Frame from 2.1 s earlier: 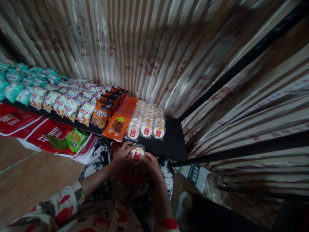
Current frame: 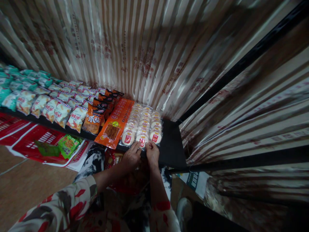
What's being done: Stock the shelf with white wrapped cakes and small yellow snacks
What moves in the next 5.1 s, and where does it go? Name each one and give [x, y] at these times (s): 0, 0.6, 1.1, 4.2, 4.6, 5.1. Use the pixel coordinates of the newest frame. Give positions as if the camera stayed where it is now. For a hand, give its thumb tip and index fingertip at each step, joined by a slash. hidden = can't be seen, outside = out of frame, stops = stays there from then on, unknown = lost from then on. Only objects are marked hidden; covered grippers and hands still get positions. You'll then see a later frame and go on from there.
left hand: [139, 155]/[141, 149] [139, 155]/[142, 147] [139, 154]/[141, 147] [121, 167]/[123, 167] [122, 164]/[122, 166] [128, 165]/[126, 166]
right hand: [147, 143]/[147, 142] [146, 144]/[149, 140] [145, 144]/[149, 140] [121, 171]/[120, 172] [126, 172]/[124, 172] [134, 170]/[132, 169]

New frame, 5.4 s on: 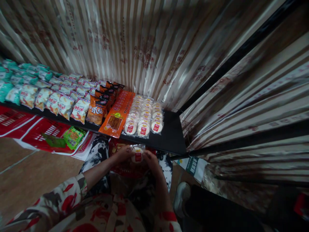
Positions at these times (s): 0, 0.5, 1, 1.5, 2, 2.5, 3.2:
white wrapped cake with red label: [138, 155] [145, 150] [155, 145] [159, 140] [158, 135] [157, 132] [156, 132]
left hand: [135, 153]/[134, 153] [141, 148]/[140, 149] [148, 145]/[151, 143] [152, 144]/[155, 139] [155, 146]/[157, 138] stops
right hand: [143, 153]/[140, 154] [150, 151]/[148, 147] [159, 148]/[160, 144] [163, 143]/[163, 140] [162, 137]/[163, 135] [162, 134]/[162, 132] [160, 133]/[161, 131]

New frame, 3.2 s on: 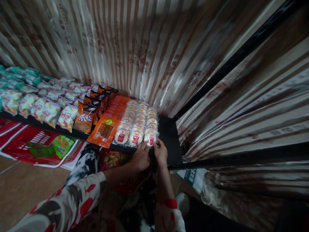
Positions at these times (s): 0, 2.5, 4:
left hand: [148, 157]/[150, 148] [114, 175]/[119, 172] [118, 185]/[126, 177]
right hand: [154, 142]/[155, 139] [118, 163]/[116, 165] [131, 166]/[131, 163]

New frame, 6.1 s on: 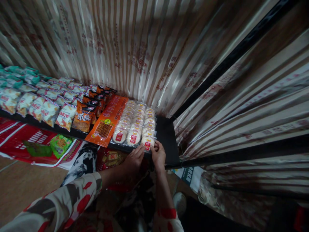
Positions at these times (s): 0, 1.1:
left hand: [141, 159]/[145, 153] [144, 155]/[146, 147]

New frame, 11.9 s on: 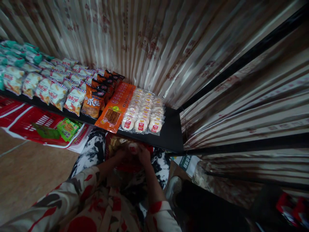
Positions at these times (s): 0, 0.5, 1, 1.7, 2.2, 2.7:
white wrapped cake with red label: [133, 148] [130, 153] [131, 151] [147, 142] [156, 136] [156, 132]
right hand: [138, 149]/[136, 144] [137, 150]/[132, 150] [136, 147]/[137, 142] [151, 142]/[151, 138] [160, 136]/[162, 134] [160, 133]/[161, 131]

